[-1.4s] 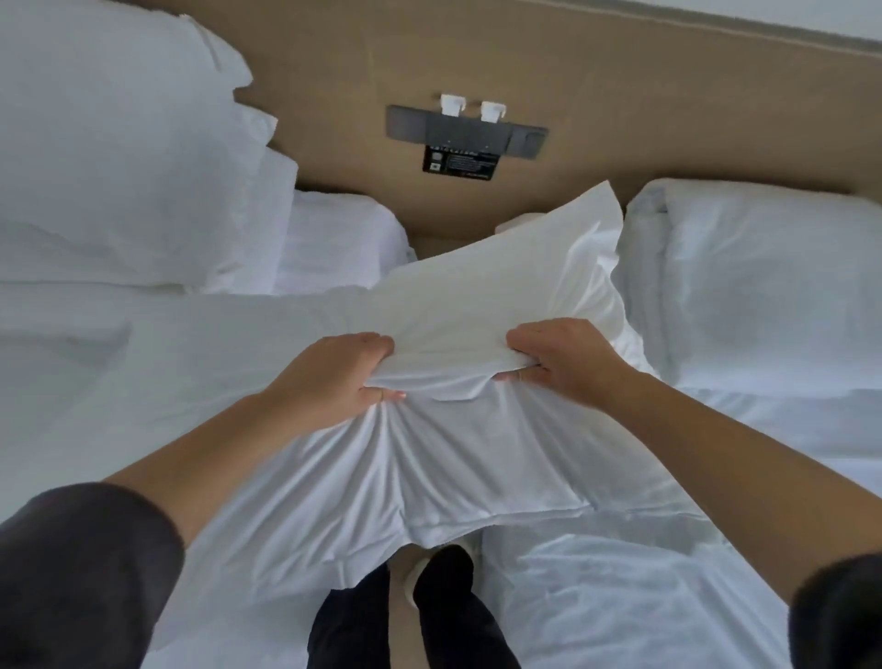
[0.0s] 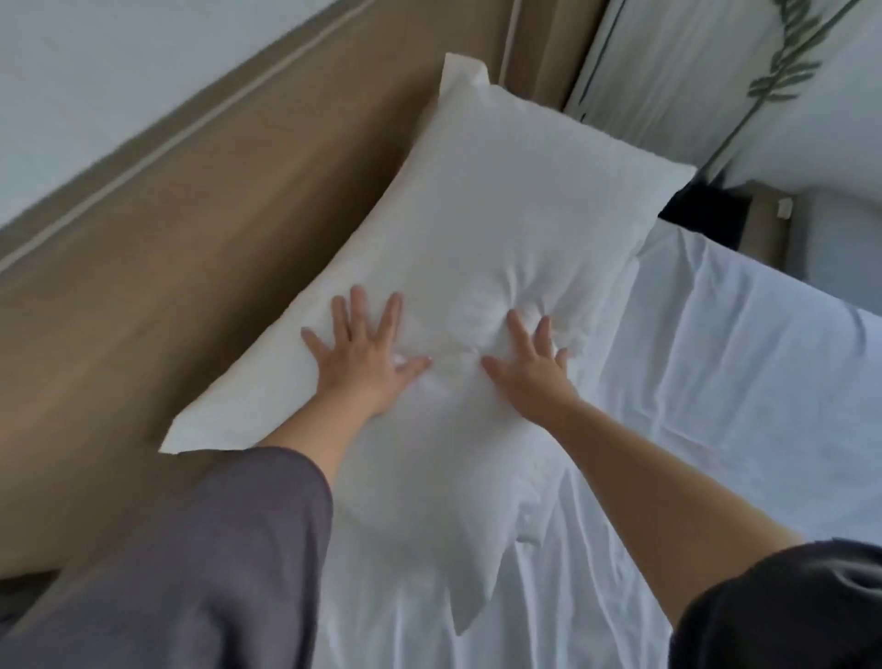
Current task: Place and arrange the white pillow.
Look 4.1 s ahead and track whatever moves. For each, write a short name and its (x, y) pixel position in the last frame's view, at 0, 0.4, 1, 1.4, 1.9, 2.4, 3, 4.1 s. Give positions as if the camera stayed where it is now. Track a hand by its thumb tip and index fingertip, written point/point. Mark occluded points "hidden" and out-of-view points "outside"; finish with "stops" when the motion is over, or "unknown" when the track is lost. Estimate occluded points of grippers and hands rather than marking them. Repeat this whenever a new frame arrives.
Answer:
white pillow: (462, 317) (459, 316) (430, 294) (451, 342) outside stops
left hand: (426, 352)/(391, 294) (357, 309)/(302, 299) (368, 283)/(340, 261) (377, 420)/(351, 365) outside unknown
right hand: (486, 366)/(484, 335) (487, 351)/(564, 349) (507, 327)/(569, 328) (485, 389)/(506, 340) outside outside unknown

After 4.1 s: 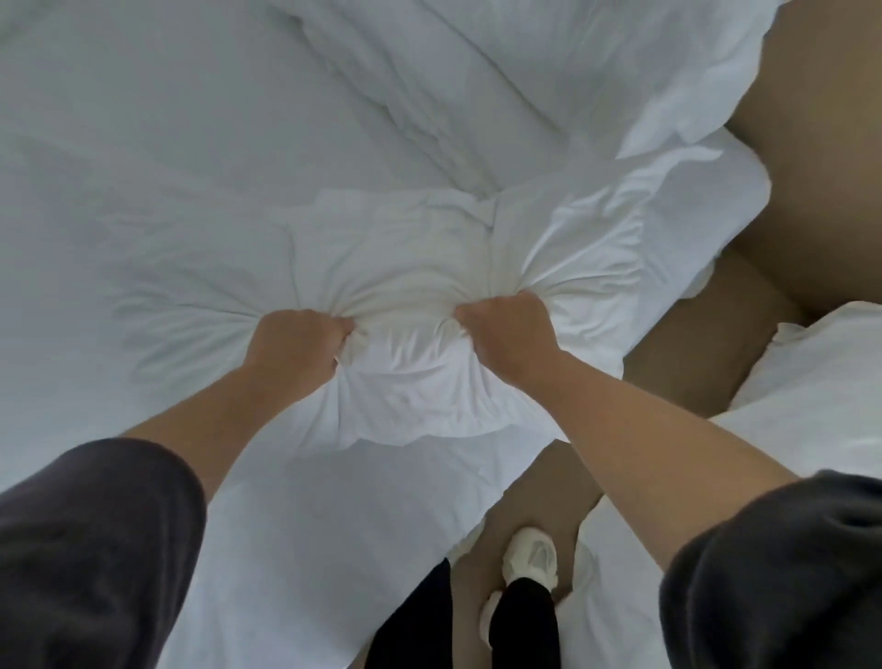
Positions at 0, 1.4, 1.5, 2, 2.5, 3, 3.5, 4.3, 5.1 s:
white pillow: (400, 317) hidden hidden hidden outside outside outside outside outside

